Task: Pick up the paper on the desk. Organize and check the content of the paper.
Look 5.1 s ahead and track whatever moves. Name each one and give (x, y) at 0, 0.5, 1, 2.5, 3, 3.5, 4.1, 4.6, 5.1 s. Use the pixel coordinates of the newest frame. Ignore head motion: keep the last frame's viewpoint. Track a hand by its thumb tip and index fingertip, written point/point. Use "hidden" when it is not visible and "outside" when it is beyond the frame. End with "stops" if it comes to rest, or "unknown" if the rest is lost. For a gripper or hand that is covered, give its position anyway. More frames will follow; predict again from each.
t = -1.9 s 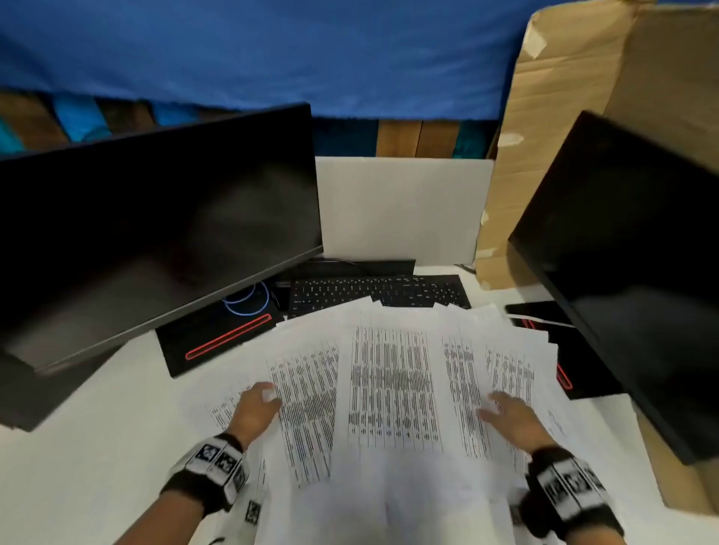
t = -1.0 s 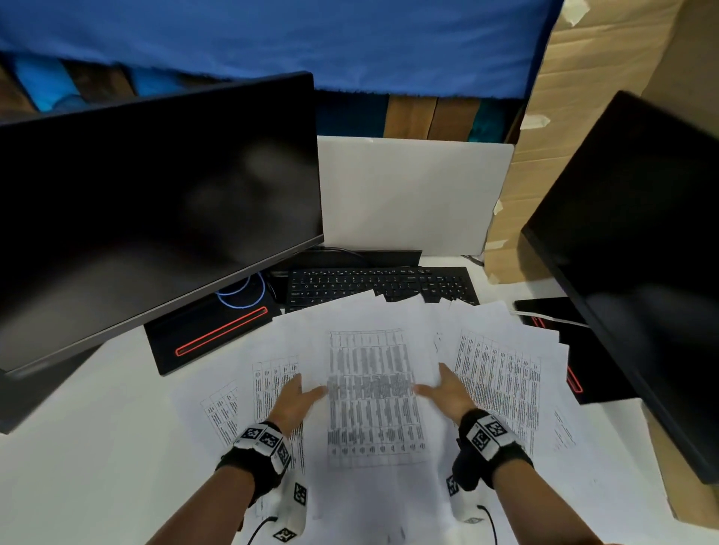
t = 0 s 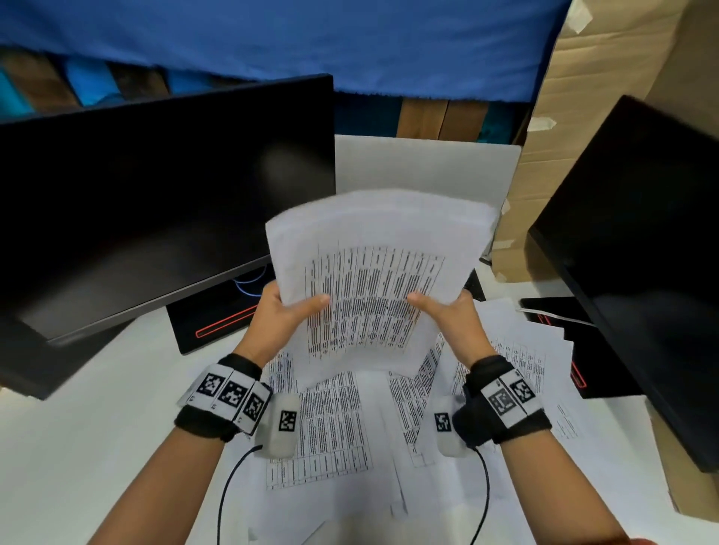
stack of printed papers: (368, 290) (369, 319) (340, 328) (365, 335) (354, 342) (353, 348) (358, 351) (360, 351) (355, 328)
bunch of printed sheets: (522, 360) (522, 360) (492, 390) (484, 396) (477, 397) (478, 405) (487, 411) (535, 370) (695, 221)
left hand: (333, 296)/(326, 275) (333, 335)/(328, 321) (302, 340)/(303, 334) (319, 346)/(317, 351) (311, 351)/(308, 362) (311, 352)/(311, 358) (315, 355)/(313, 364) (318, 353)/(316, 362) (317, 332)/(317, 320)
right hand: (409, 295)/(413, 281) (419, 342)/(421, 318) (501, 402)/(570, 396) (505, 388)/(563, 383) (500, 389)/(562, 385) (516, 386)/(539, 384) (522, 372)/(532, 388) (587, 321)/(573, 329) outside

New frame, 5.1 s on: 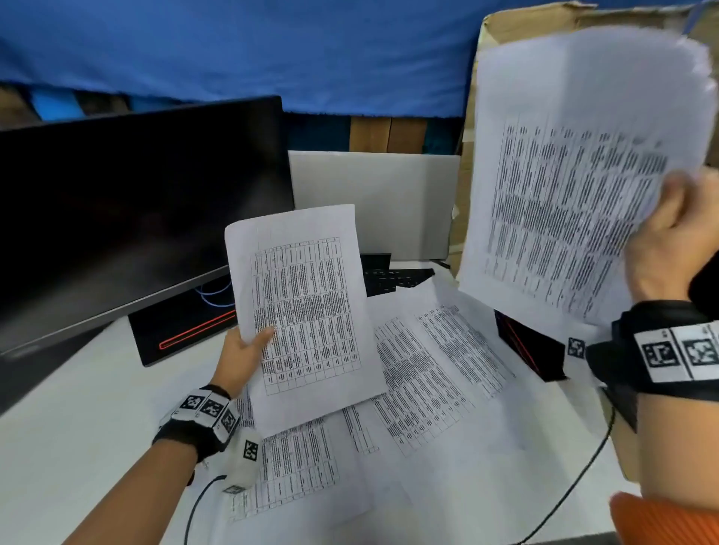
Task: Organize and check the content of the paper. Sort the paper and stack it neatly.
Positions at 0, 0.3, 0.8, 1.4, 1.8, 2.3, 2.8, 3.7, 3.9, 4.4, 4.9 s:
stack of printed papers: (303, 315) (320, 294) (362, 301) (358, 312) (358, 319) (365, 339) (402, 305) (408, 305) (413, 304) (427, 289) (429, 246)
bunch of printed sheets: (579, 197) (459, 247) hidden hidden hidden hidden hidden hidden hidden hidden hidden
bunch of printed sheets: (290, 461) (290, 461) (290, 461) (290, 461) (290, 461) (290, 461) (281, 434) (286, 419) (288, 418) (255, 343) (329, 278)
left hand: (274, 326)/(275, 318) (308, 296)/(307, 283) (317, 294)/(318, 281) (321, 295)/(317, 269) (321, 292)/(318, 262) (297, 316)/(307, 302) (234, 409)/(182, 411) (248, 390)/(215, 376) (256, 415)/(230, 407) (218, 356)/(217, 344) (276, 284)/(283, 278)
right hand: (685, 171)/(654, 185) (537, 217)/(529, 226) (426, 280)/(420, 268) (398, 287)/(403, 271) (396, 289)/(402, 269) (403, 309)/(403, 302) (436, 302)/(437, 292) (442, 300)/(443, 286) (445, 301)/(446, 285) (463, 282)/(464, 269) (400, 278)/(392, 278)

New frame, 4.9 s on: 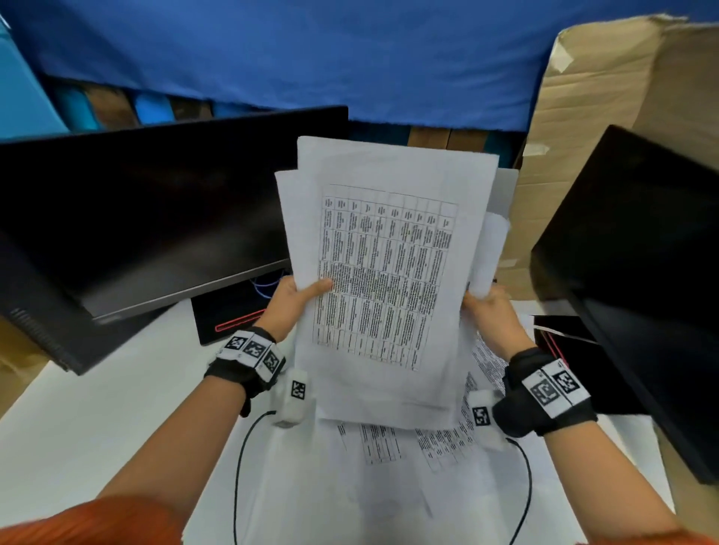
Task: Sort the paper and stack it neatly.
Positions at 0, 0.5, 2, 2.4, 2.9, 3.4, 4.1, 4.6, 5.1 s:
stack of printed papers: (483, 258) (390, 265) (353, 312) (350, 315) (346, 317) (338, 321) (327, 309) (329, 311) (319, 316)
bunch of printed sheets: (442, 444) (442, 444) (442, 444) (456, 357) (454, 375) (445, 404) (506, 373) (518, 254) (428, 225)
left hand: (329, 281)/(336, 277) (344, 278)/(326, 247) (319, 312)/(319, 291) (315, 312)/(312, 289) (313, 313)/(313, 294) (303, 317)/(302, 300) (297, 306)/(294, 285) (298, 307)/(297, 288) (321, 292)/(321, 278)
right hand: (450, 287)/(442, 287) (436, 287)/(448, 282) (488, 389)/(539, 386) (487, 381)/(544, 390) (470, 408)/(526, 381) (468, 405)/(479, 395) (513, 342)/(512, 353) (585, 285)/(582, 298) (499, 277)/(494, 269)

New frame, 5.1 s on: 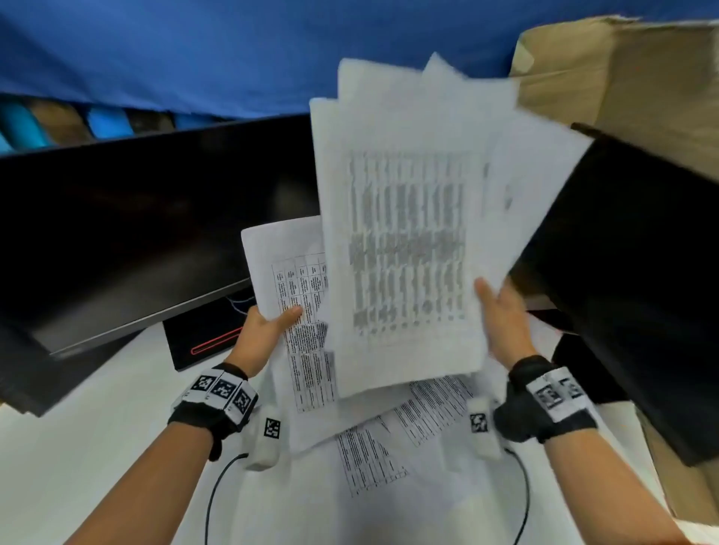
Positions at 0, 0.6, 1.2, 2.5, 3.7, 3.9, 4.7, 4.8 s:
stack of printed papers: (301, 331) (360, 269) (363, 323) (364, 317) (366, 317) (365, 320) (337, 317) (326, 316)
left hand: (301, 307)/(301, 292) (306, 294)/(308, 282) (323, 309)/(318, 276) (300, 254)/(317, 247) (297, 240)/(312, 230) (338, 305)/(328, 279) (300, 336)/(303, 319) (294, 336)/(292, 315)
right hand: (481, 279)/(475, 271) (404, 306)/(410, 305) (392, 302)/(403, 287) (408, 266)/(405, 263) (408, 262)/(407, 257) (387, 311)/(398, 294) (433, 339)/(439, 328) (462, 346)/(473, 337)

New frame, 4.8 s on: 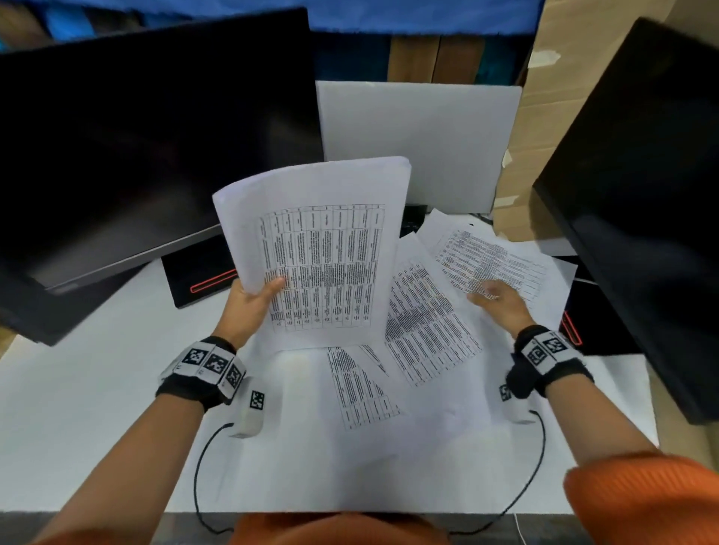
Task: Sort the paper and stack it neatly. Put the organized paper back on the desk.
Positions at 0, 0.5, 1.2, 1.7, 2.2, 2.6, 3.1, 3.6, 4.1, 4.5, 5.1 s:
stack of printed papers: (319, 258) (315, 249) (311, 254) (306, 276) (285, 279) (270, 276) (258, 266) (259, 253) (298, 268) (366, 257) (362, 282)
bunch of printed sheets: (427, 324) (424, 325) (410, 343) (389, 371) (368, 381) (379, 360) (410, 324) (436, 243) (514, 140) (379, 252) hidden
bunch of printed sheets: hidden hidden hidden hidden hidden hidden hidden (329, 351) (355, 432) stops
left hand: (284, 278)/(281, 257) (284, 268)/(280, 246) (281, 271)/(277, 249) (272, 287)/(272, 274) (251, 291)/(251, 278) (236, 291)/(233, 272) (225, 284)/(219, 266) (229, 273)/(222, 255) (269, 274)/(266, 257) (318, 250)/(323, 255) (330, 270)/(320, 244)
right hand: (466, 293)/(480, 284) (459, 303)/(495, 297) (446, 314)/(482, 307) (398, 337)/(429, 324) (387, 360)/(422, 333) (405, 329)/(415, 324) (451, 293)/(453, 316) (494, 221)/(490, 227) (605, 129)/(592, 122) (442, 247)/(444, 236) (396, 283)/(405, 250)

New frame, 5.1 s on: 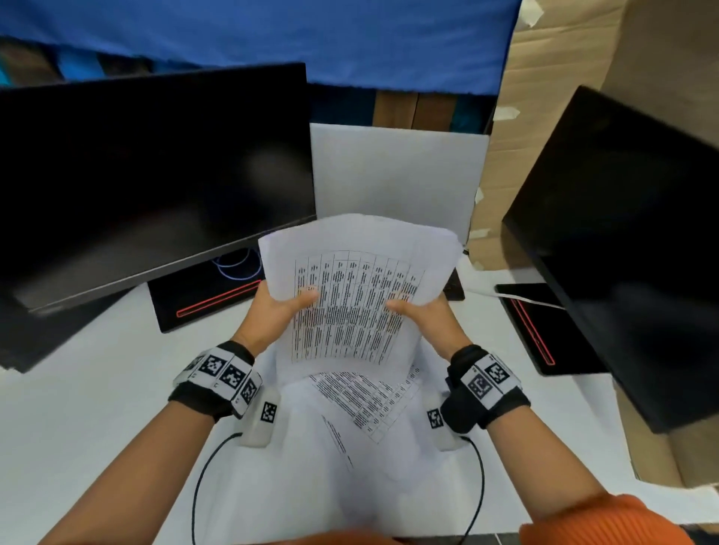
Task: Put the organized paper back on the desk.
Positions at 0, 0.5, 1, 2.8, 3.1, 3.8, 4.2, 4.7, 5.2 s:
stack of printed papers: (354, 301) (393, 292) (426, 287) (457, 303) (464, 295) (364, 275) (354, 270) (347, 286) (351, 291)
bunch of printed sheets: (365, 402) (365, 402) (355, 366) (283, 325) (239, 272) hidden hidden hidden hidden
left hand: (325, 289)/(315, 265) (303, 338)/(294, 317) (316, 366)/(310, 369) (262, 327)/(264, 325) (230, 285)/(234, 277) (312, 284)/(299, 244) (322, 281)/(305, 249) (317, 274)/(309, 239) (288, 211)/(298, 212)
right hand: (385, 302)/(393, 271) (423, 308)/(430, 309) (449, 308)/(467, 312) (486, 309)/(496, 308) (495, 297)/(504, 297) (441, 250)/(416, 258) (393, 288)/(400, 267) (387, 273)/(392, 253) (440, 183)/(407, 226)

